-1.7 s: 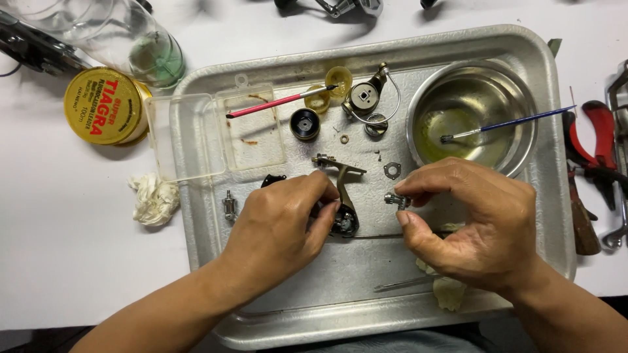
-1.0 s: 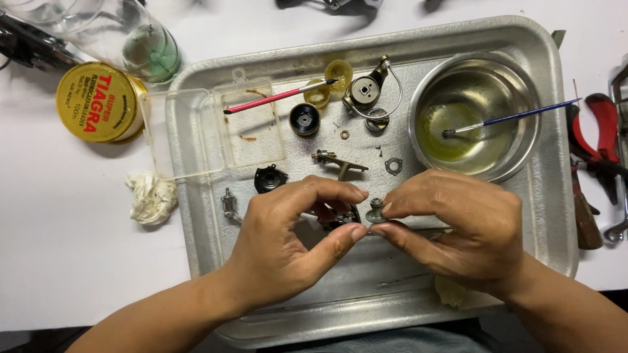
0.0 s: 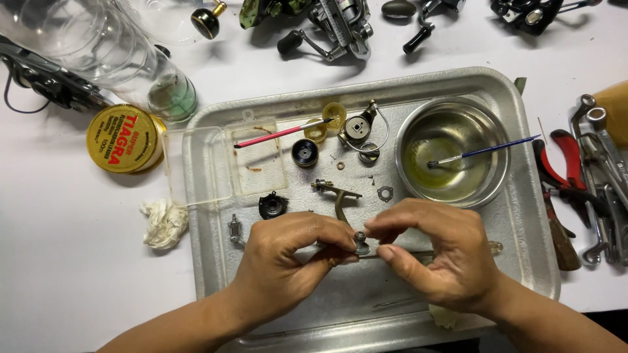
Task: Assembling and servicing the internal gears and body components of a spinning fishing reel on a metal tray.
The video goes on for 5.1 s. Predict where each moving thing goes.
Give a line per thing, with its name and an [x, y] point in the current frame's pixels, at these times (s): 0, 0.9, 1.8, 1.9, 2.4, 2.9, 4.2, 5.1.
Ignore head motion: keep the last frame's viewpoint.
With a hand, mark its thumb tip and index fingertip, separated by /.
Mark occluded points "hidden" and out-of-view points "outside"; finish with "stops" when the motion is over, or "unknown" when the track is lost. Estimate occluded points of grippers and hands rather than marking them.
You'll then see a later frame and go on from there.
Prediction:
small metal drive gear: [360, 244] [362, 242] [352, 247] [354, 242] [335, 220] [341, 225] [352, 241] [353, 243]
thin metal screwdriver: [397, 303] [397, 303] [397, 303] [397, 303] [397, 303] [418, 298] [424, 259] [420, 266]
left hand: [355, 251]/[354, 250] [356, 254]/[354, 236] [342, 256]/[345, 239] [349, 256]/[350, 219] [343, 237]/[336, 208] [347, 240]/[344, 210] [355, 256]/[350, 243] [355, 258]/[351, 249]
right hand: [378, 248]/[370, 227] [370, 248]/[373, 236] [361, 253]/[363, 239] [363, 247]/[364, 234] [406, 225]/[409, 221] [452, 297]/[451, 282] [486, 277]/[458, 254] [468, 277]/[457, 264]

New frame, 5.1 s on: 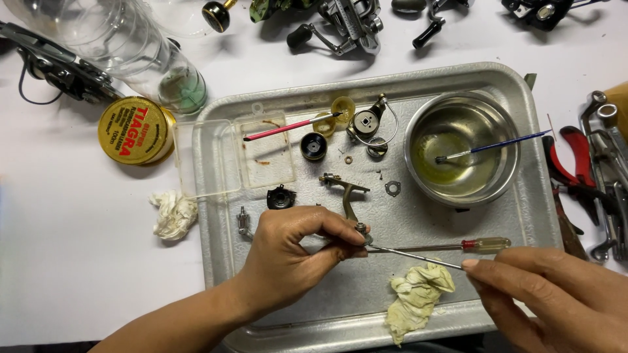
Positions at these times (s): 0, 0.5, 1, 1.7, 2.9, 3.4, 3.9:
small metal drive gear: [363, 236] [373, 256] [366, 240] [363, 246] [360, 245] [367, 245] [370, 248]
thin metal screwdriver: [430, 260] [424, 279] [432, 264] [428, 266] [423, 261] [443, 260] [433, 260]
left hand: [365, 251]/[362, 242] [373, 270]/[372, 267] [366, 255]/[364, 247] [356, 250]/[359, 259] [353, 247]/[362, 258] [352, 249]/[359, 258] [360, 255]/[368, 259]
right hand: [478, 271]/[468, 258] [465, 294]/[450, 278] [485, 283]/[468, 262] [481, 290]/[457, 264] [482, 278]/[453, 254] [503, 270]/[485, 258] [488, 276]/[464, 253]

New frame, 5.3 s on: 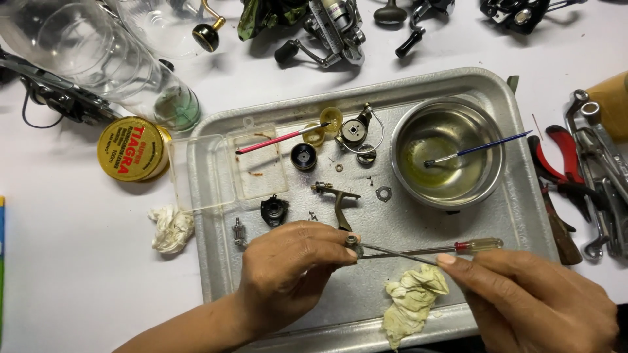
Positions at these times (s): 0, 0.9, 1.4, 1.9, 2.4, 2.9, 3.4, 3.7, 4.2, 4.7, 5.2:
small metal drive gear: [353, 245] [342, 231] [367, 226] [390, 222] [375, 250] hidden hidden hidden hidden hidden hidden
olive metal reel body: [342, 222] [342, 222] [342, 222] [342, 222] [354, 267] [360, 282] [378, 264] [382, 225] [364, 203] [354, 201] [350, 195]
thin metal screwdriver: [412, 257] [411, 285] [401, 290] stops
left hand: [340, 253]/[351, 258] [345, 238]/[344, 222] [349, 245]/[344, 228] [325, 269]/[329, 231] [330, 259]/[327, 240] [345, 267]/[339, 241] [353, 227]/[350, 219] [369, 224]/[361, 186] [340, 194]/[350, 173] [343, 203]/[355, 175] [349, 214]/[358, 178]
right hand: [460, 267]/[446, 256] [433, 276]/[430, 265] [357, 255]/[353, 237] [382, 235]/[386, 219] [374, 261]/[352, 238] [362, 259]/[340, 237] [365, 244]/[357, 216] [382, 216]/[377, 181] [394, 214]/[396, 195] [382, 231]/[375, 214] [391, 235]/[383, 219]

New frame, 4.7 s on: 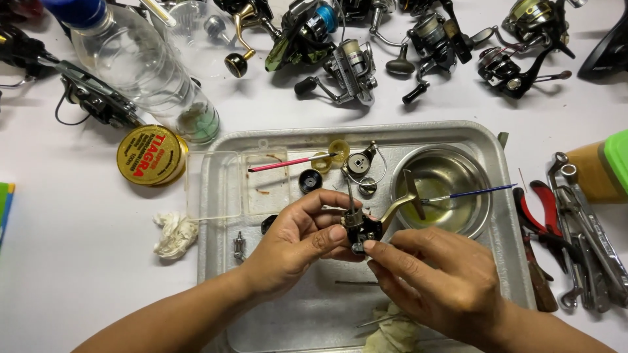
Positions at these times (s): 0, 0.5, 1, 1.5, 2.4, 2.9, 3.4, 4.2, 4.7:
small metal drive gear: hidden hidden [396, 242] [389, 255] [387, 245] [377, 240] [374, 245] stops
left hand: [344, 232]/[356, 207] [348, 242]/[359, 210] [351, 252]/[362, 219] [351, 246]/[365, 215] [351, 240]/[362, 208] [354, 250]/[361, 219] [357, 254]/[362, 221] [357, 257]/[357, 222] [356, 260]/[352, 236]
right hand: [377, 261]/[372, 245] [385, 265]/[380, 251] [388, 260]/[402, 238] [377, 271]/[394, 252] [383, 259]/[390, 240] [379, 256]/[379, 243] [374, 253]/[378, 241] [375, 250]/[379, 232] [377, 249]/[377, 234]

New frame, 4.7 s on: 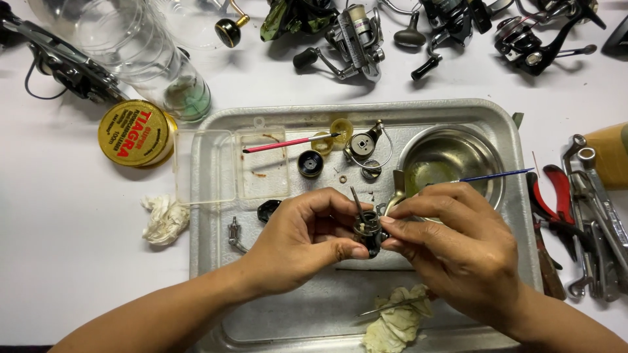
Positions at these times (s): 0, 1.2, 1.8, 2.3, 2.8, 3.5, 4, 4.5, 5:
small metal drive gear: [382, 233] hidden hidden hidden [356, 226] [363, 223] [368, 235] [376, 242] hidden
olive metal reel body: [371, 232] [372, 226] [372, 231] [366, 225] [360, 228] [365, 227] [370, 242] [376, 248] [374, 228]
left hand: [360, 250]/[356, 223] [366, 244]/[370, 212] [362, 244]/[372, 216] [367, 239]/[371, 211] [353, 219]/[363, 196] [353, 218]/[357, 199] [359, 243]/[370, 223] [359, 244]/[375, 235] [360, 232]/[377, 221]
right hand: [385, 238]/[385, 222] [376, 242]/[385, 212] [370, 248]/[388, 226] [375, 252]/[392, 215] [391, 238]/[404, 201] [402, 247]/[395, 238] [409, 264]/[400, 252] [406, 261]/[389, 246] [390, 231]/[383, 222]

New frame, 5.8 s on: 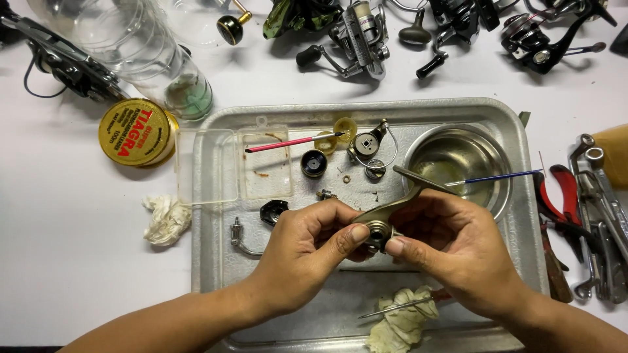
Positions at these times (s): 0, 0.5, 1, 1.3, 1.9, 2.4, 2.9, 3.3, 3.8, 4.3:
olive metal reel body: [377, 227] [384, 252] [380, 260] [379, 264] [381, 259] [380, 259] [383, 251] [387, 253] [387, 240] [387, 240]
left hand: [367, 230]/[368, 236] [377, 250]/[372, 259] [371, 254]/[360, 252] [368, 260]/[359, 247] [374, 256]/[362, 242] [373, 258]/[343, 241] [375, 254]/[378, 225] [380, 265]/[381, 244] [376, 249]/[382, 227] [379, 253]/[397, 217]
right hand: [388, 247]/[384, 209] [393, 257]/[389, 225] [390, 262]/[390, 247] [389, 262]/[393, 238] [392, 255]/[401, 243] [391, 255]/[400, 246] [399, 249]/[412, 230] [404, 236]/[417, 198] [392, 264]/[422, 191] [414, 291]/[404, 273]

